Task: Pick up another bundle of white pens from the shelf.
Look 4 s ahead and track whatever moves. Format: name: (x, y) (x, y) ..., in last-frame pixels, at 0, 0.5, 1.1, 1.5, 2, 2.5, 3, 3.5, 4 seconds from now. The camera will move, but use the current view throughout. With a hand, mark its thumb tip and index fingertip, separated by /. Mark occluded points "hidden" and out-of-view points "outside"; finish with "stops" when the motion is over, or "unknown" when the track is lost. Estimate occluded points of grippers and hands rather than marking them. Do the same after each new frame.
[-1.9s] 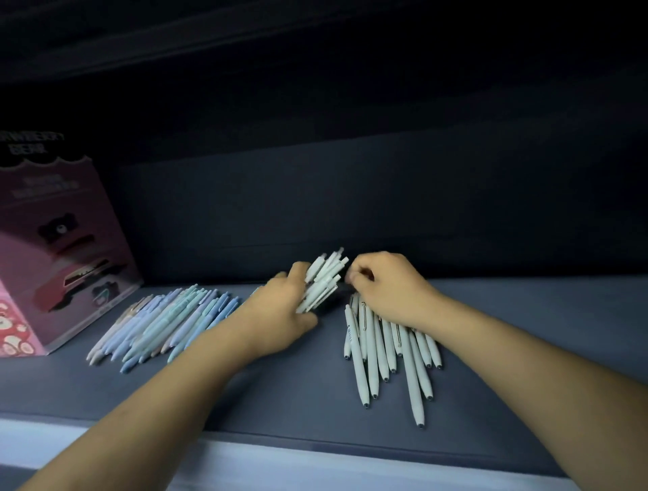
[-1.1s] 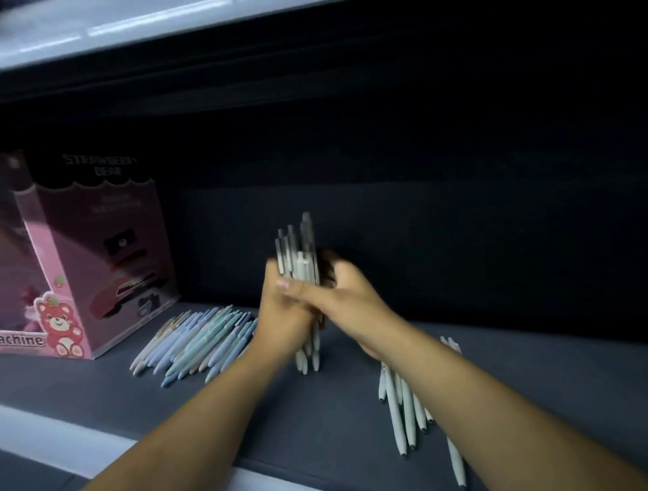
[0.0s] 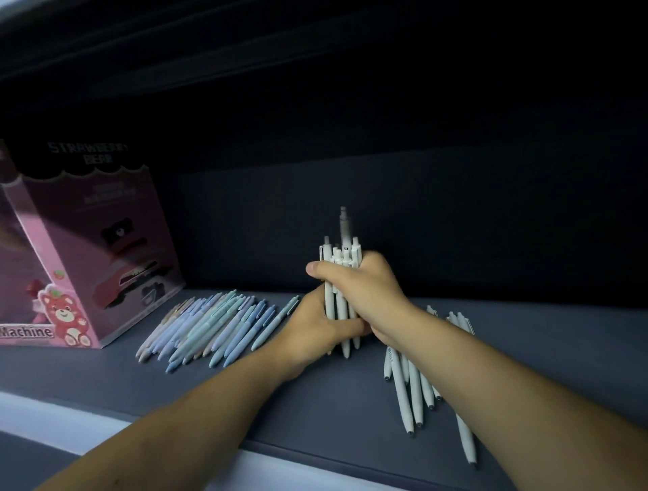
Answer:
bundle of white pens: (341, 292) (334, 298) (344, 299) (341, 297) (347, 282) (340, 292) (347, 290) (352, 285) (342, 265)
left hand: (362, 325)/(362, 301) (359, 322)/(361, 309) (371, 328)/(365, 315) (366, 318)/(360, 323) (369, 322)/(362, 305) (370, 330)/(365, 321) (372, 330)/(371, 317) (382, 329)/(379, 324) (365, 311)/(345, 304)
right hand: (310, 263)/(320, 269) (298, 266)/(314, 263) (323, 269)/(326, 273) (314, 258)/(322, 269) (328, 253)/(329, 255) (314, 276)/(323, 266) (324, 260)/(328, 265) (330, 250)/(334, 254) (320, 275)/(329, 254)

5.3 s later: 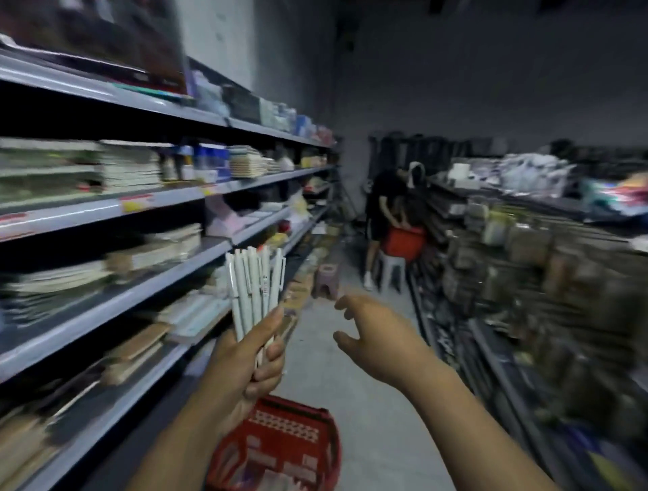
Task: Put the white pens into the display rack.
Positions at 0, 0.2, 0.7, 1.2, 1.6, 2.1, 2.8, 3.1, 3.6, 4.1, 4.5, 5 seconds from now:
bundle of white pens: (255, 304) (338, 286) (382, 243) (386, 223) (360, 214) (345, 203) (316, 196) (305, 195) (295, 199) (293, 201) (290, 203) (287, 204)
white pen: hidden hidden hidden hidden hidden hidden hidden hidden (297, 199) (288, 201) (282, 205) (281, 209)
left hand: (286, 313)/(279, 330) (361, 292)/(354, 301) (396, 247)/(392, 255) (396, 224)/(395, 229) (368, 215)/(366, 220) (352, 205)/(351, 207) (321, 196)/(322, 202) (309, 196)/(311, 200) (299, 200)/(302, 203) (295, 202)/(299, 203) (293, 205)/(296, 205) (291, 203)/(293, 207)
right hand: (333, 328)/(334, 298) (393, 306)/(393, 285) (416, 258)/(417, 250) (406, 232)/(405, 227) (378, 221)/(377, 219) (357, 205)/(356, 205) (322, 202)/(319, 201) (309, 197)/(308, 196) (298, 198)/(298, 201) (288, 202)/(291, 202) (282, 206)/(285, 206) (282, 211)/(284, 211)

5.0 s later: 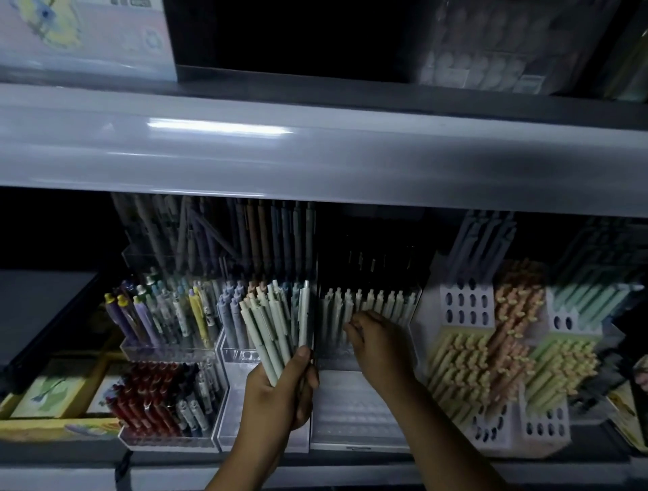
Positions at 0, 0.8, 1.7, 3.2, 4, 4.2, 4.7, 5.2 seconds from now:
bundle of white pens: (277, 336) (279, 345) (284, 356) (281, 355) (292, 352) stops
white pen: hidden (308, 330) (385, 318) (366, 320) hidden hidden hidden hidden
white pen: hidden hidden hidden hidden (318, 337) (330, 341) (383, 308) (373, 322)
left hand: (305, 349)/(317, 379) (308, 361)/(308, 391) (315, 375)/(313, 394) (313, 372)/(312, 405) (310, 367)/(320, 379) (318, 369)/(331, 398) (315, 369)/(313, 383) (315, 369)/(313, 386)
right hand: (348, 325)/(357, 337) (339, 329)/(338, 333) (385, 320)/(381, 329) (357, 325)/(369, 334) (341, 349)/(334, 342) (327, 359)/(321, 367) (379, 311)/(377, 320) (371, 326)/(376, 342)

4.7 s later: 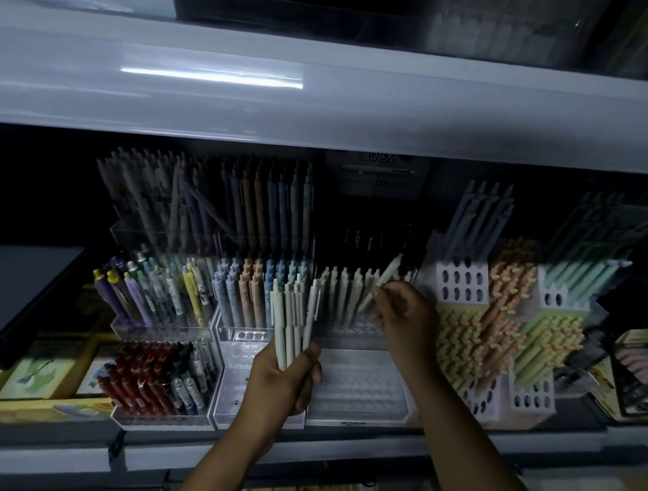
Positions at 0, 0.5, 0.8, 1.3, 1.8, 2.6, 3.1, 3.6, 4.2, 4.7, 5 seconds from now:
white pen: (380, 285) (369, 300) (364, 301) hidden hidden hidden hidden hidden hidden hidden hidden
white pen: (311, 316) (312, 317) (312, 317) (310, 319) (329, 325) (380, 299) (374, 301) (374, 300) hidden hidden hidden
white pen: hidden hidden hidden hidden hidden (322, 319) (320, 318) (317, 318) (326, 323) (400, 289) (393, 295)
left hand: (313, 345)/(311, 359) (313, 345)/(311, 362) (312, 343)/(313, 374) (311, 345)/(313, 380) (323, 349)/(328, 383) (315, 346)/(318, 375) (312, 347)/(315, 373) (308, 344)/(313, 374) (314, 346)/(322, 377) (311, 348)/(316, 373) (316, 351)/(318, 378)
right hand: (376, 289)/(374, 297) (367, 305)/(372, 321) (363, 307)/(368, 321) (365, 318)/(367, 317) (332, 335)/(325, 344) (379, 304)/(382, 319) (374, 305)/(380, 317) (373, 307)/(381, 320) (323, 336)/(319, 342) (398, 295)/(392, 304) (397, 296)/(392, 312)

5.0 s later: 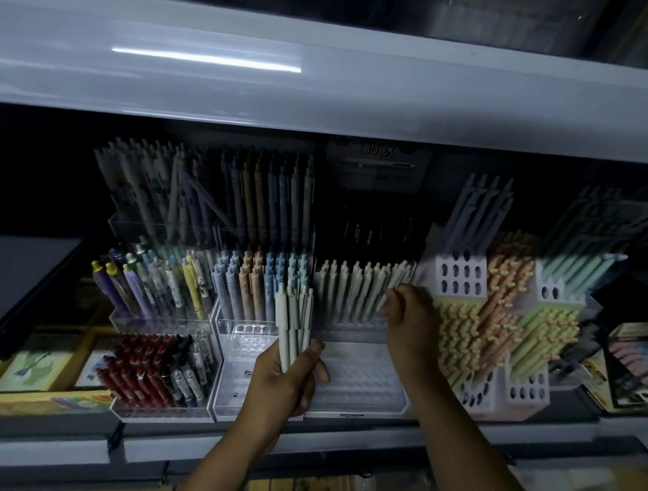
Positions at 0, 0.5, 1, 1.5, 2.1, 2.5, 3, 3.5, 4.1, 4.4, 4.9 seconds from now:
white pen: hidden hidden hidden hidden hidden hidden (328, 324) (412, 290) (402, 285) stops
right hand: (397, 289)/(391, 305) (386, 304)/(388, 316) (384, 300)/(389, 309) (380, 270)/(383, 279) (381, 269)/(394, 263) (324, 330)/(320, 336) (323, 333)/(327, 349) (411, 294)/(410, 308) (405, 282)/(410, 295) (398, 298)/(399, 305) (403, 294)/(402, 297)

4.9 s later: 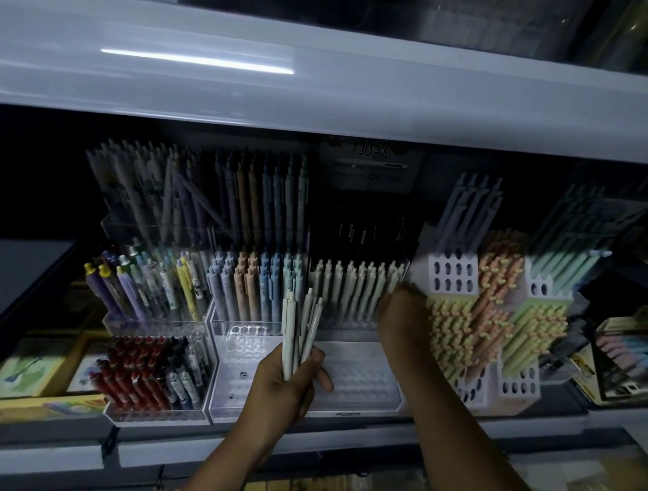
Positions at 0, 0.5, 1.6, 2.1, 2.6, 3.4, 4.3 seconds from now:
bundle of white pens: (298, 334) (298, 335) (293, 333) (301, 324) (312, 326) (306, 329) (305, 328)
white pen: hidden hidden hidden (317, 318) (333, 320) (404, 279) (397, 291)
left hand: (316, 350)/(316, 368) (315, 350)/(316, 362) (312, 348)/(314, 369) (315, 336)/(329, 356) (329, 339)/(332, 375) (319, 336)/(337, 339) (316, 338)/(333, 343)

